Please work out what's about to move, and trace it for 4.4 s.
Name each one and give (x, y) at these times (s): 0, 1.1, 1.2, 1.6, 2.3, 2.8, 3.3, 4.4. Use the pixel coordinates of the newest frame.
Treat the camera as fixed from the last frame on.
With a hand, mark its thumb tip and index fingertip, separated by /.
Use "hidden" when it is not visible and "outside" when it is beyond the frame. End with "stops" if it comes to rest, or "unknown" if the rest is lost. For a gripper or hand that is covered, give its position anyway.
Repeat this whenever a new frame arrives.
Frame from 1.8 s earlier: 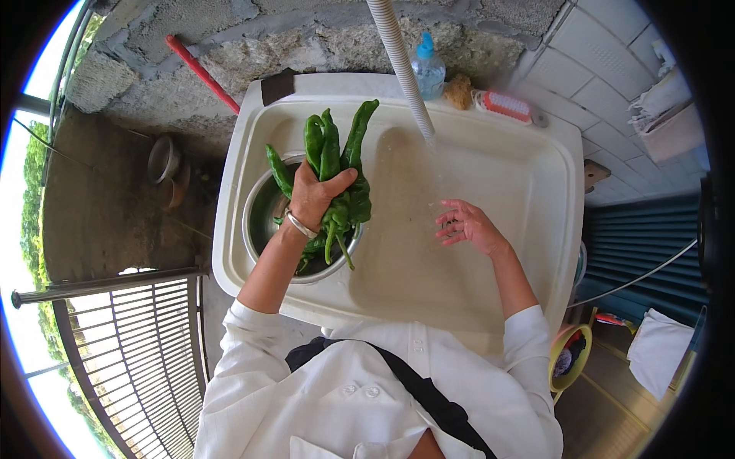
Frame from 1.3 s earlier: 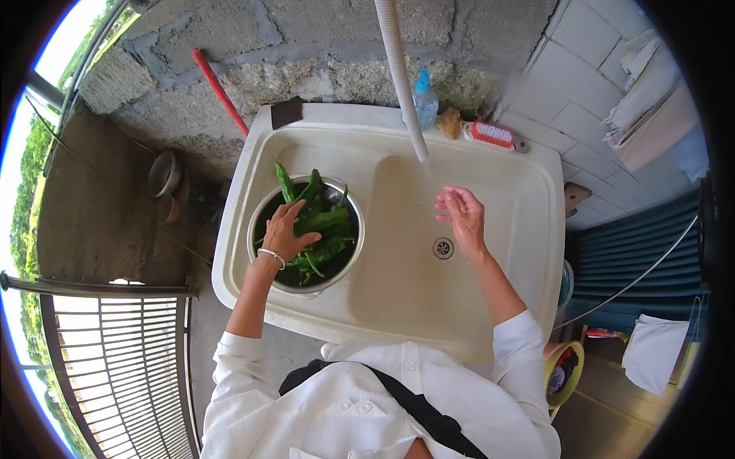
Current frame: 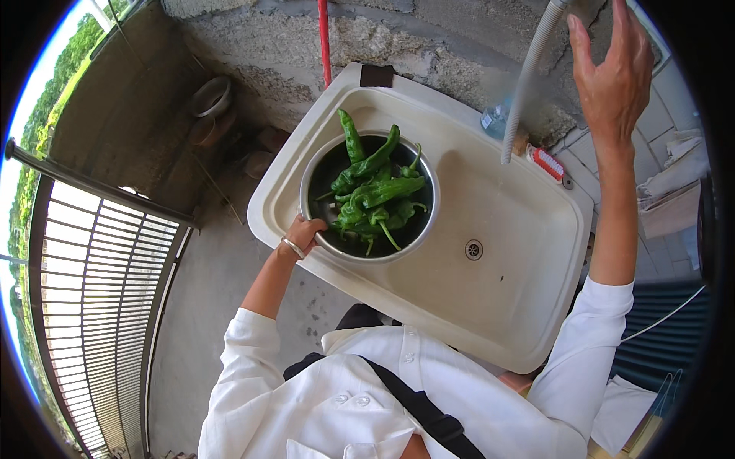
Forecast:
steel bowl of green peppers: (370, 196) outside outside outside outside outside outside outside
left hand: (326, 223)/(327, 216) outside/(304, 455) outside outside outside outside outside outside

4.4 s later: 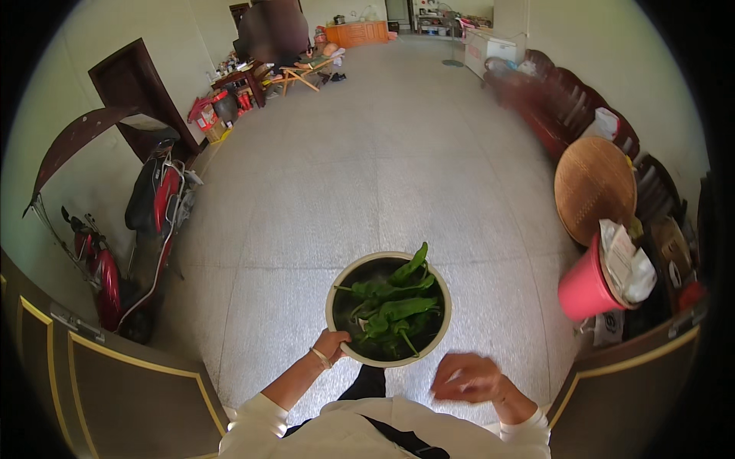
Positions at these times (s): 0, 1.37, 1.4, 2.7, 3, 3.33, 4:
steel bowl of green peppers: (388, 309) (397, 111) (398, 108) (406, 53) (407, 49) (404, 46) hidden
left hand: (351, 333)/(354, 330) (382, 116)/(382, 118) (382, 114)/(383, 115) (397, 56)/(397, 57) (400, 52)/(400, 53) (395, 48)/(396, 48) (391, 36)/(391, 36)
right hand: (437, 391)/(434, 388) (432, 62)/(427, 61) (430, 59)/(426, 58) (420, 27)/(418, 29) (432, 13)/(424, 17) (420, 4)/(414, 6) (411, 3)/(407, 5)

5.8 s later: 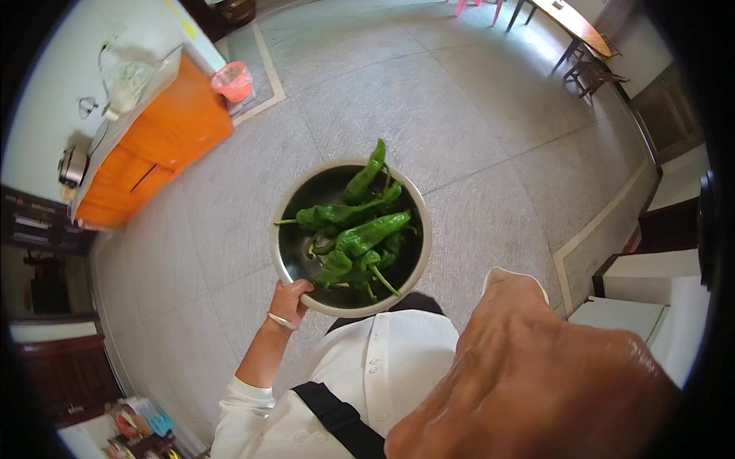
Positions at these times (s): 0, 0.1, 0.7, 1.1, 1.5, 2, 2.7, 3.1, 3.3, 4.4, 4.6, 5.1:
steel bowl of green peppers: (351, 238) (343, 215) (325, 92) (325, 21) outside outside outside outside outside (169, 4) (165, 4) (159, 1)
left hand: (312, 284)/(310, 274) (301, 264)/(299, 253) (295, 115)/(292, 115) (307, 33)/(306, 33) outside outside outside outside outside (166, 7)/(166, 7) (161, 8)/(162, 9) (156, 5)/(157, 5)
right hand: (501, 438)/(429, 458) (507, 374)/(414, 404) (334, 39)/(318, 41) outside outside outside outside outside outside outside stops

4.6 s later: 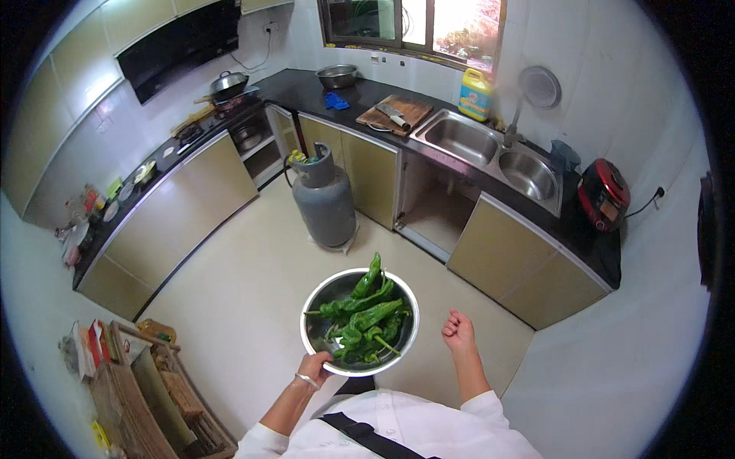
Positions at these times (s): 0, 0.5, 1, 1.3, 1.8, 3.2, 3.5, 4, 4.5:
steel bowl of green peppers: (359, 322) (370, 178) (360, 120) (345, 110) (333, 104) (331, 97) stops
steel cleaver: (392, 115) (392, 115) (392, 115) (392, 115) (392, 115) (392, 115) (383, 119) (385, 119) (415, 101)
long green pepper: hidden hidden hidden hidden (349, 46) (349, 46) (345, 61) (353, 48) (374, 60)
left hand: (329, 357)/(330, 352) (344, 191)/(347, 192) (345, 128)/(344, 128) (335, 114)/(334, 115) (324, 107)/(324, 107) (350, 86)/(348, 80) (336, 91)/(329, 86) (339, 75)/(342, 79) (375, 99)/(377, 102)
right hand: (453, 312)/(453, 310) (449, 236)/(449, 234) (423, 136)/(422, 137) (413, 113)/(412, 113) (387, 110)/(391, 106) (383, 117)/(388, 111) (385, 116)/(390, 113) (386, 117)/(390, 114) (400, 97)/(407, 98)

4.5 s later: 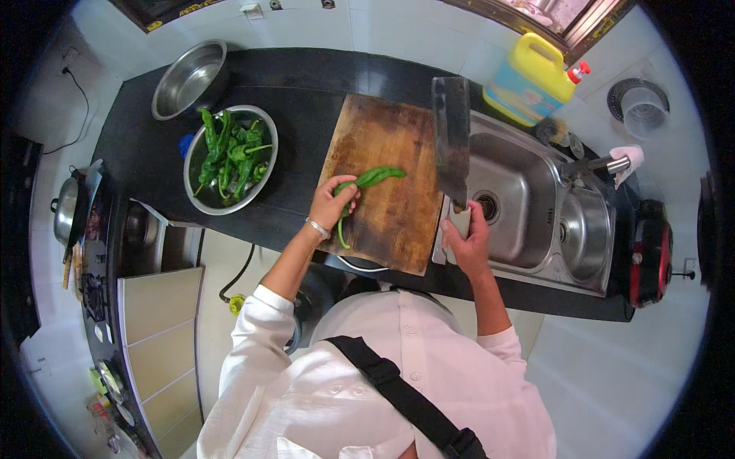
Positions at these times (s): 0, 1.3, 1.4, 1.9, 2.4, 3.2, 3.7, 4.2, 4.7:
steel cleaver: (451, 155) (437, 177) (432, 178) (402, 205) (414, 204) (403, 205) (397, 208) (397, 208) (362, 181)
long green pepper: (361, 182) (372, 189) (371, 188) (381, 183) (411, 176) (404, 167) (392, 165) (380, 167) (367, 193)
left hand: (354, 186)/(357, 181) (349, 213)/(338, 184) (347, 211)/(337, 187) (369, 197)/(363, 183) (381, 188)/(381, 180) (373, 200)/(366, 184) (373, 197)/(366, 185) (371, 198)/(361, 186) (371, 206)/(369, 192)
right hand: (444, 221)/(453, 203) (449, 221)/(450, 215) (448, 221)/(449, 214) (423, 238)/(426, 223) (432, 239)/(437, 229) (430, 244)/(434, 236) (425, 245)/(430, 238) (417, 240)/(423, 234) (392, 217)/(399, 210)

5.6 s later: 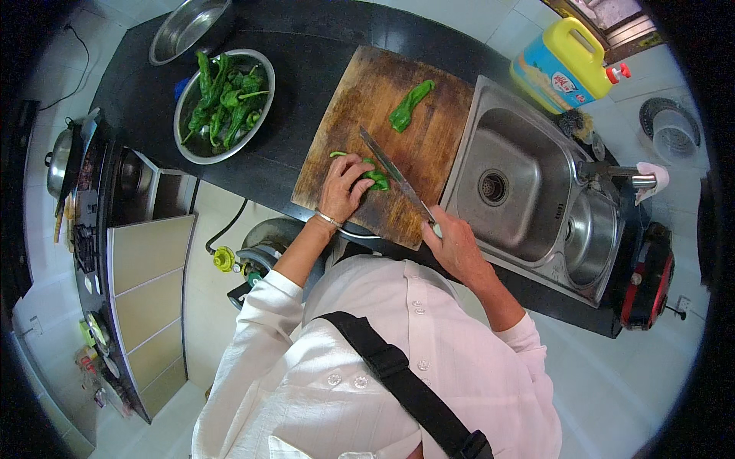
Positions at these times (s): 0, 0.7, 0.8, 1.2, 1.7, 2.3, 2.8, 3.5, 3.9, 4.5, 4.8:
steel cleaver: (397, 179) (399, 190) (401, 191) (388, 180) (383, 164) (387, 182) (387, 183) (379, 179) (377, 180) (364, 175) (381, 178)
long green pepper: (372, 179) (374, 174) (375, 173) (374, 171) (374, 174) (367, 182) (365, 181) (362, 185) (363, 185) (363, 188) (363, 192)
left hand: (371, 183)/(369, 167) (372, 179)/(368, 166) (373, 178)/(369, 165) (371, 177)/(368, 165) (373, 182)/(368, 170) (366, 190)/(356, 170) (362, 190)/(355, 172) (357, 190)/(353, 175) (357, 190)/(352, 176) (357, 195)/(352, 181) (350, 199)/(349, 184)
right hand: (424, 225)/(433, 221) (422, 238)/(431, 231) (419, 232)/(427, 227) (416, 227)/(423, 226) (410, 207)/(417, 203) (415, 229)/(423, 225) (417, 232)/(425, 228) (408, 229)/(415, 225) (405, 228)/(412, 223) (389, 222)/(396, 215) (405, 217)/(409, 209)

